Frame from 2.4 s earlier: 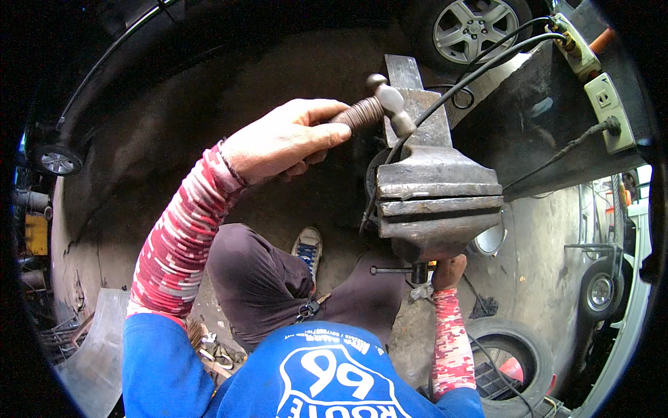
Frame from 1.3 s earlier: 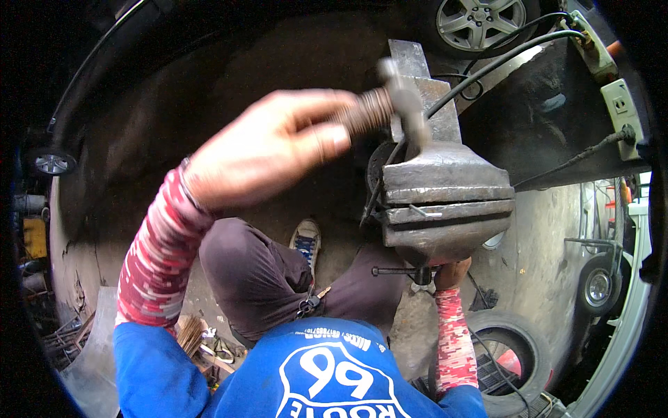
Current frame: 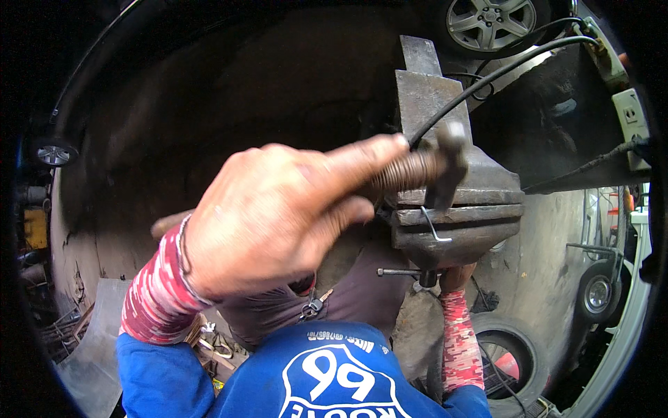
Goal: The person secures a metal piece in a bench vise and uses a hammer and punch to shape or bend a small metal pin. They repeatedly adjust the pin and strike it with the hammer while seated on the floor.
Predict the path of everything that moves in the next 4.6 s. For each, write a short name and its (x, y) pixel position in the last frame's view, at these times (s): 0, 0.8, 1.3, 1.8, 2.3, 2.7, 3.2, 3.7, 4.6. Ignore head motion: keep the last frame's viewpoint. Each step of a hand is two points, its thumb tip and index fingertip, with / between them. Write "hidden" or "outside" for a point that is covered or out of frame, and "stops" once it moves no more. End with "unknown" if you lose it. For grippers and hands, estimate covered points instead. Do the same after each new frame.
ball-peen hammer with wooden handle: (391, 176) (381, 169) (337, 268) (358, 280) stops
small bent metal pin: (432, 229) (432, 229) (432, 229) (432, 229) (432, 223) (427, 216) (431, 217) (397, 223) (425, 261)
steel vise handle bar: (402, 273) (400, 269) (402, 261) (405, 257) (427, 277) (449, 297) (423, 256) hidden hidden
left hand: (346, 208)/(384, 139) (350, 211)/(359, 159) (342, 247)/(341, 243) (396, 269)/(386, 271) (477, 251)/(485, 257) (459, 317)/(460, 330) (425, 276)/(422, 254) (405, 306)/(407, 285) (393, 265)/(400, 255)
right hand: (445, 254)/(455, 240) (455, 250)/(448, 251) (467, 256)/(467, 243) (469, 266)/(482, 256) (419, 236)/(439, 207) (435, 213)/(438, 203) (427, 217)/(435, 210) (396, 219)/(393, 211) (434, 261)/(434, 245)

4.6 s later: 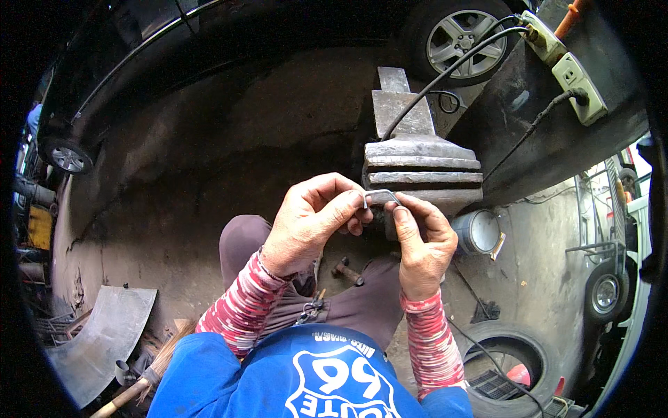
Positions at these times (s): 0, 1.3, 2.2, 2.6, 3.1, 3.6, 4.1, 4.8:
small bent metal pin: (381, 192) (393, 149) (386, 160) (391, 162) (396, 162) (393, 167) (382, 167) (396, 168)
left hand: (357, 197)/(365, 198) (375, 169)/(370, 162) (370, 172)/(367, 167) (377, 179)/(374, 171) (375, 178)/(374, 168) (374, 167)/(369, 160) (362, 157)/(358, 150) (360, 174)/(362, 164)
right hand: (397, 209)/(396, 197) (414, 164)/(411, 150) (413, 173)/(418, 173) (417, 175)/(421, 174) (429, 178)/(428, 178) (412, 184)/(408, 187) (394, 193)/(383, 195) (403, 185)/(405, 187)

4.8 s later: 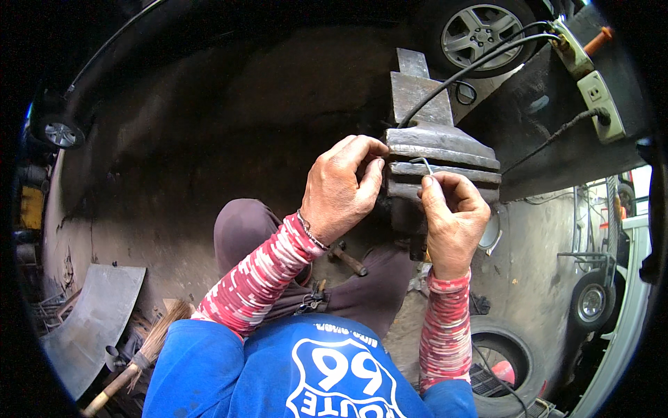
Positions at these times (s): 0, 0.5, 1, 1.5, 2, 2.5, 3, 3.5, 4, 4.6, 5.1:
small bent metal pin: (425, 162) (423, 161) (421, 161) (421, 159) (425, 157) (452, 165) (426, 162) stops
steel vise handle bar: hidden hidden (420, 267) (357, 223) (459, 245) (467, 248) (416, 250) (401, 246) stops
left hand: (378, 161)/(381, 151) (379, 207)/(390, 228) (419, 257)/(431, 268) (367, 222)/(380, 229) (459, 284)/(464, 239) (479, 279)/(475, 232) (430, 261)/(434, 241) (414, 257)/(405, 257) (403, 245)/(398, 246) (401, 251)/(392, 256) (394, 240)/(375, 258)
right hand: (425, 179)/(426, 181) (423, 178)/(426, 176) (434, 181)/(436, 176) (434, 181)/(437, 175) (443, 180)/(445, 177) (470, 191)/(472, 189) (441, 182)/(443, 184) (434, 180)/(438, 182) (438, 178)/(434, 182) (426, 175)/(418, 174) (421, 169)/(423, 173)

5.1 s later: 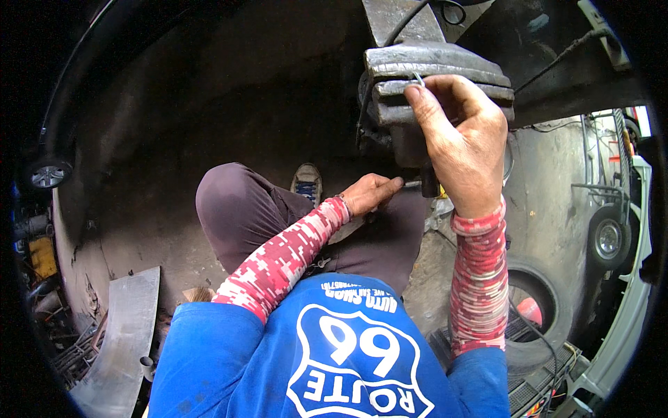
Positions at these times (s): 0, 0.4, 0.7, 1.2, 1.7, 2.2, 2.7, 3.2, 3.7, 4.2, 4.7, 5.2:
ball-peen hammer with wooden handle: hidden hidden hidden (357, 217) (286, 188) (324, 160) (306, 125) (317, 135) (326, 177) (318, 150) (336, 169) (335, 190)
steel vise handle bar: (407, 185) (410, 180) (409, 185) (396, 184) (400, 184) (391, 181) (392, 180) (391, 180) (388, 178) (415, 188) stops
left hand: (401, 180)/(384, 203) (396, 175)/(381, 197) (395, 181)/(383, 203) (357, 210)/(350, 210) (294, 171)/(294, 181) (338, 180)/(329, 163) (325, 153)/(286, 129) (333, 165)/(298, 139) (337, 199)/(311, 169) (328, 176)/(306, 139) (341, 195)/(316, 157) (341, 198)/(313, 162)
right hand: (416, 91)/(420, 96) (408, 77)/(408, 81) (430, 107)/(430, 106) (451, 206)/(446, 200) (386, 183)/(377, 176) (364, 171)/(358, 187) (376, 169)/(357, 188) (375, 168)/(358, 188) (376, 171)/(353, 188) (440, 137)/(445, 127) (406, 74)/(407, 64) (406, 70)/(412, 60)

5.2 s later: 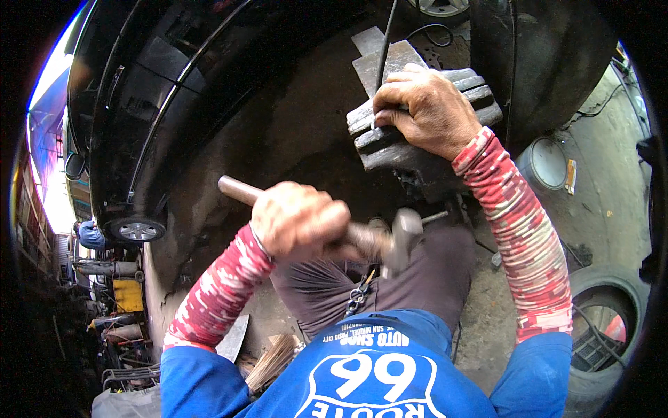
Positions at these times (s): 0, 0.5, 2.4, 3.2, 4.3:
ball-peen hammer with wooden handle: (350, 232) (347, 216) (339, 217) (330, 181) (325, 251)
left hand: (354, 237)/(323, 211) (356, 245)/(324, 215) (347, 244)/(315, 208) (347, 215)/(308, 189) (323, 219)/(328, 227)
right hand: (381, 116)/(382, 106) (377, 114)/(383, 105) (383, 115)/(386, 109) (381, 112)/(384, 103) (387, 108)/(373, 95)

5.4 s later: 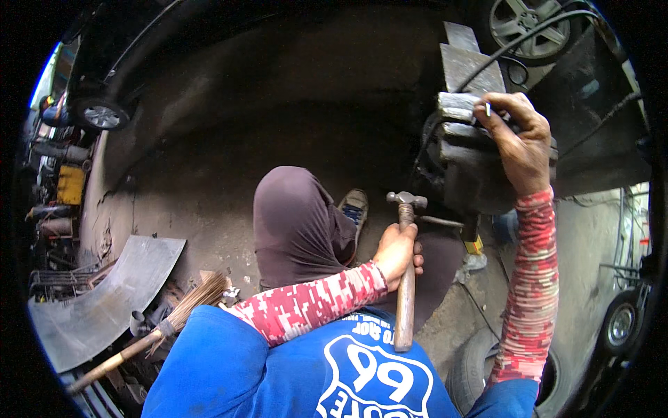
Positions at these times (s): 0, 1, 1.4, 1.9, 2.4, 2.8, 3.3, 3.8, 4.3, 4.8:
ball-peen hammer with wooden handle: (406, 261) (424, 273) (452, 269) (393, 288) (399, 302) (402, 301) (396, 319) (396, 319) (405, 301) (399, 287)
small bent metal pin: (487, 109) hidden hidden (427, 93) (477, 140) (482, 169) (496, 205) (502, 181) (540, 144) (510, 60)
steel vise handle bar: (438, 222) hidden hidden (447, 271) (447, 239) stops
left hand: (412, 225)/(412, 230) (452, 259)/(452, 262) (490, 258)/(490, 261) (441, 288)/(442, 276) (399, 311)/(397, 298) (398, 304)/(400, 285) (463, 212)/(464, 209) (471, 151)/(475, 150) (401, 304)/(399, 288) (385, 297)/(382, 277)
right hand: (479, 111)/(481, 102) (490, 114)/(490, 111) (486, 113)/(486, 107) (436, 96)/(429, 82) (506, 120)/(488, 108) (530, 163)/(510, 144) (517, 231)/(528, 218) (513, 216)/(521, 208) (561, 162)/(565, 155) (518, 60)/(515, 56)

